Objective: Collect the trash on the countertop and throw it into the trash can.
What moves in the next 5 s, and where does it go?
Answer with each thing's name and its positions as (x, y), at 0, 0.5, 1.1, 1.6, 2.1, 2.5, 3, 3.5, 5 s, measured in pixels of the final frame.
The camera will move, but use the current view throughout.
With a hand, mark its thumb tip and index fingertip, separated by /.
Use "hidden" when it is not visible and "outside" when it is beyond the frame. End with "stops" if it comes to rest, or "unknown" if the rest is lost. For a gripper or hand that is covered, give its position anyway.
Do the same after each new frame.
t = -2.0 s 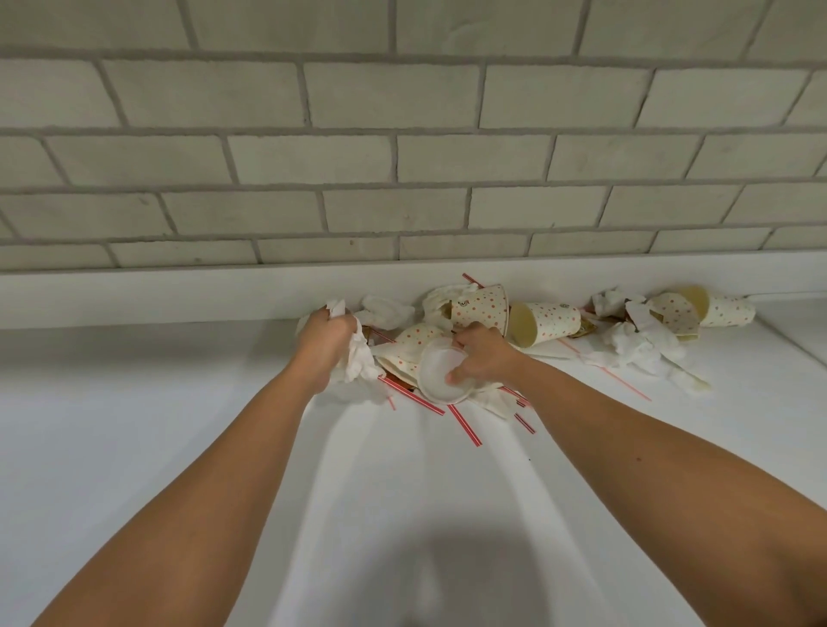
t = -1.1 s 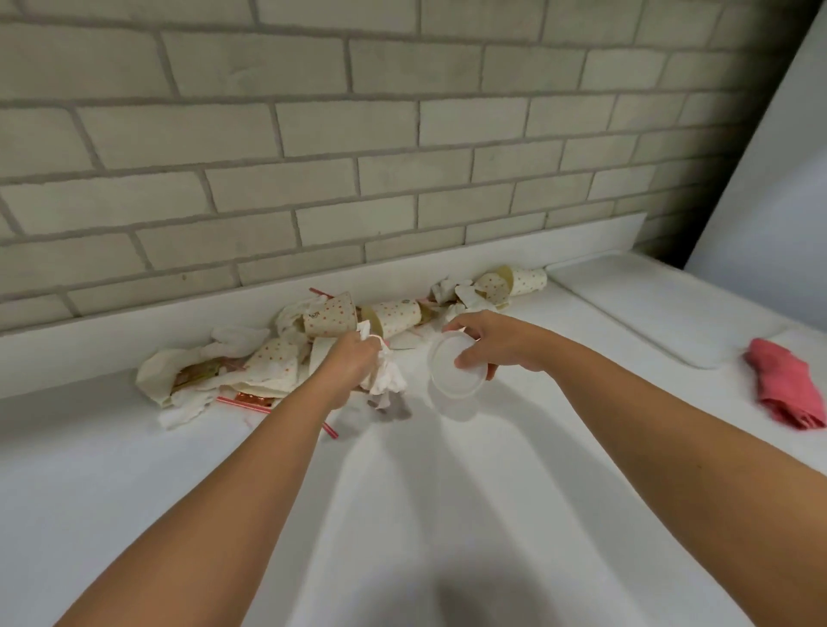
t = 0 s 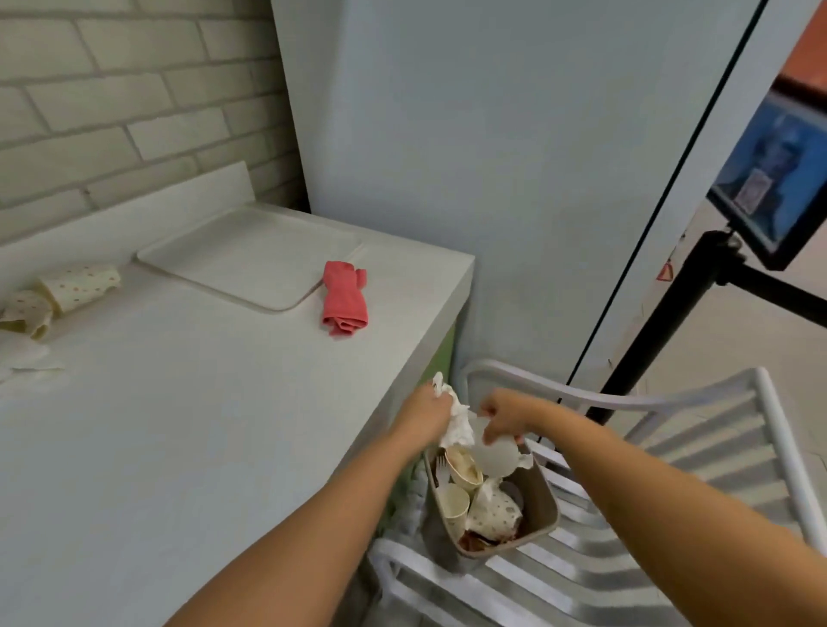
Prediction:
crumpled white napkin: (455, 420) (453, 439) (482, 456) (490, 520) stops
round translucent plastic lid: (495, 452) (477, 521) (477, 521) hidden hidden hidden hidden hidden hidden
left hand: (447, 392)/(453, 401) (440, 422)/(453, 427) (471, 390)/(463, 416) (447, 380)/(444, 390) (263, 359)/(284, 372) outside outside outside outside
right hand: (486, 438)/(486, 427) (457, 427)/(447, 421) (479, 461)/(467, 448) (479, 454)/(464, 443) (329, 408)/(339, 412) (66, 481)/(70, 489) outside outside outside

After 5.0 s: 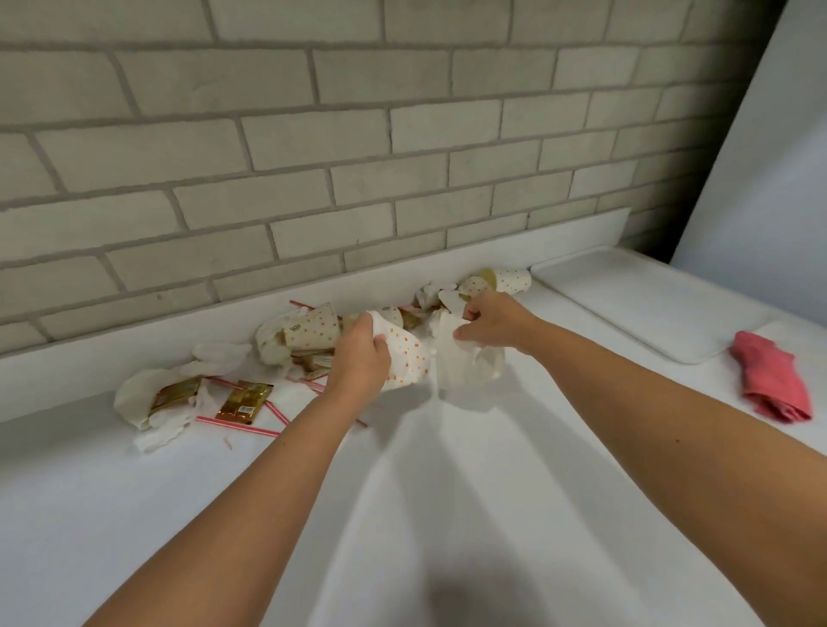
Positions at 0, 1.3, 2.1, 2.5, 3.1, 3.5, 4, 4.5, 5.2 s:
flattened polka-dot paper cup: (401, 354) outside outside stops
squashed white paper cup: (464, 353) outside outside stops
red striped straw: (299, 436) (299, 436) (299, 436) (299, 436) (299, 436) (299, 436) (302, 446) (305, 455) (332, 458)
left hand: (374, 329)/(372, 327) outside outside outside (791, 432)/(782, 424) (525, 396)/(517, 386) (293, 428)/(299, 420) (279, 434)/(293, 424) (312, 453)/(314, 452)
right hand: (460, 336)/(480, 326) outside outside outside outside (609, 424)/(602, 432) (415, 420)/(411, 426) (329, 400)/(340, 379) (348, 417)/(342, 416)

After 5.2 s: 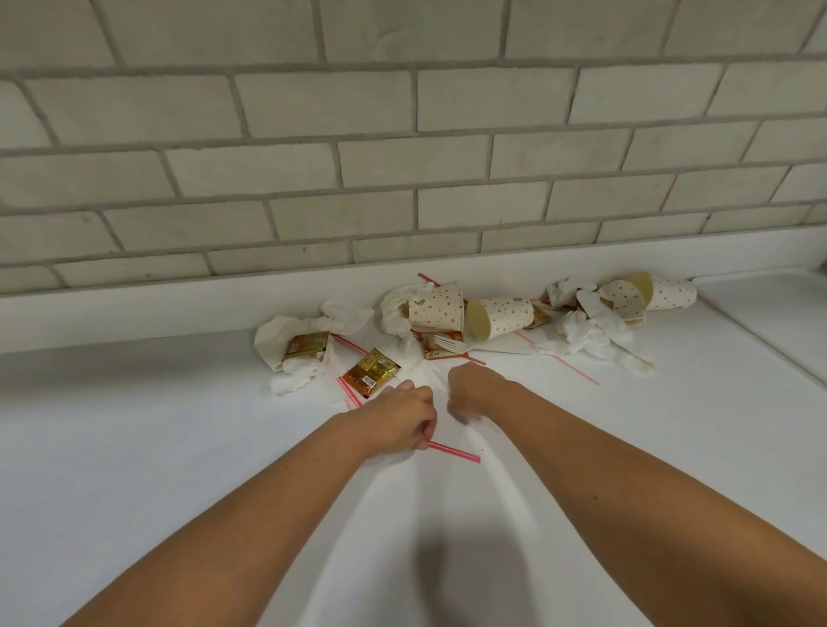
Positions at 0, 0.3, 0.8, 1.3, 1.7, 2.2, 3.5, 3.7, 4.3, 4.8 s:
red striped straw: (350, 393) (350, 393) (375, 451) (360, 433) (398, 416) (391, 370) outside outside outside outside
bunch of red straws and tissue: (453, 383) (453, 381) (474, 369) (503, 341) (502, 428) (521, 432) outside outside outside outside
gold sauce packet: (371, 372) (371, 372) (371, 372) (371, 372) (446, 394) (497, 415) outside outside hidden hidden
left hand: (430, 438)/(431, 437) (433, 435)/(438, 434) (393, 401)/(363, 402) (363, 421)/(351, 415) (382, 432)/(374, 442) (399, 392)/(379, 371) outside outside outside outside
right hand: (469, 409)/(464, 407) (483, 425)/(473, 389) (499, 371)/(485, 357) (475, 338)/(474, 347) (456, 413)/(440, 370) (479, 420)/(492, 384) outside outside outside outside

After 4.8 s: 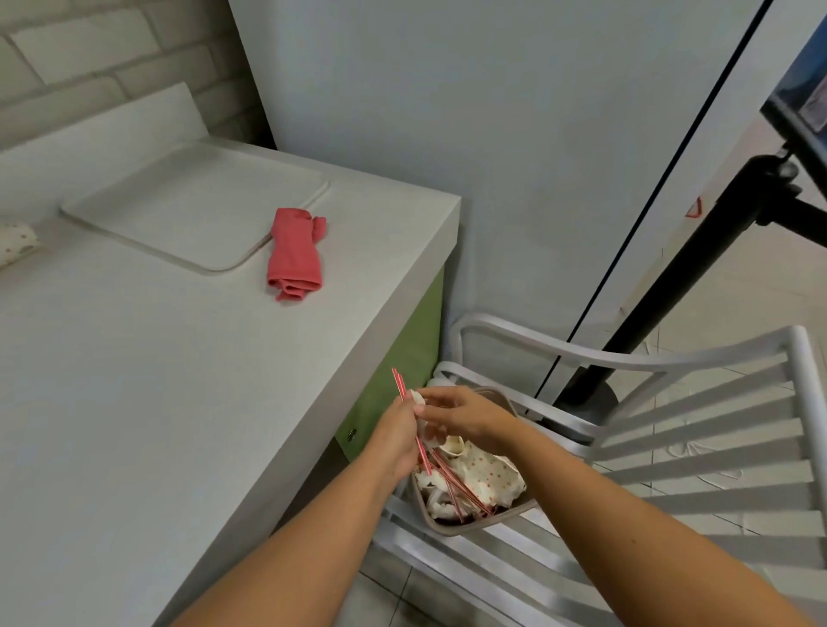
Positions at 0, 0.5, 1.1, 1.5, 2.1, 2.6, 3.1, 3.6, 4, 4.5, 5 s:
red striped straw: (412, 420) (433, 436) (436, 489) (436, 489) hidden hidden hidden hidden hidden hidden hidden
left hand: (416, 399)/(436, 400) (414, 387)/(450, 407) (389, 374)/(401, 378) (272, 325)/(300, 335) outside outside outside outside outside outside outside
right hand: (413, 406)/(402, 407) (432, 425)/(429, 423) (431, 423)/(428, 427) (316, 363)/(327, 372) outside outside outside outside outside outside outside

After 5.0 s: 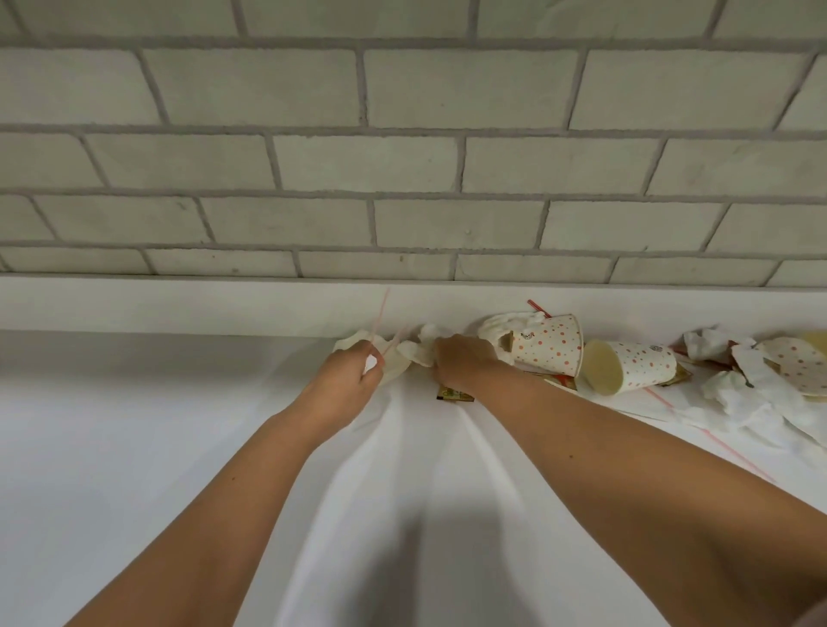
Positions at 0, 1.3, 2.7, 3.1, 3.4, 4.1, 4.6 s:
gold sauce packet: (455, 390) (536, 482) hidden hidden hidden hidden hidden
white tissue with thin pink straws: (375, 359) (441, 405) hidden outside outside outside outside
white tissue with red straw: (423, 345) (483, 405) hidden hidden hidden hidden hidden
left hand: (375, 357)/(382, 364) (450, 363)/(448, 384) unknown
right hand: (436, 352)/(440, 346) (495, 446)/(507, 441) unknown

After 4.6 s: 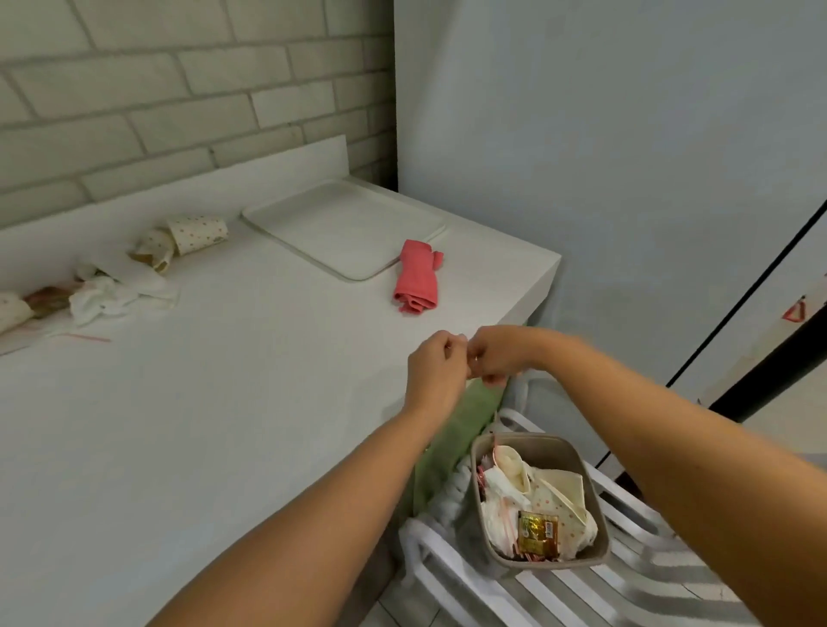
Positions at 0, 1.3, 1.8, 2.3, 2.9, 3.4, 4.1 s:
left hand: (455, 334)/(467, 352) outside outside outside outside outside outside
right hand: (465, 370)/(476, 381) outside outside outside outside outside (21, 281)/(20, 296)

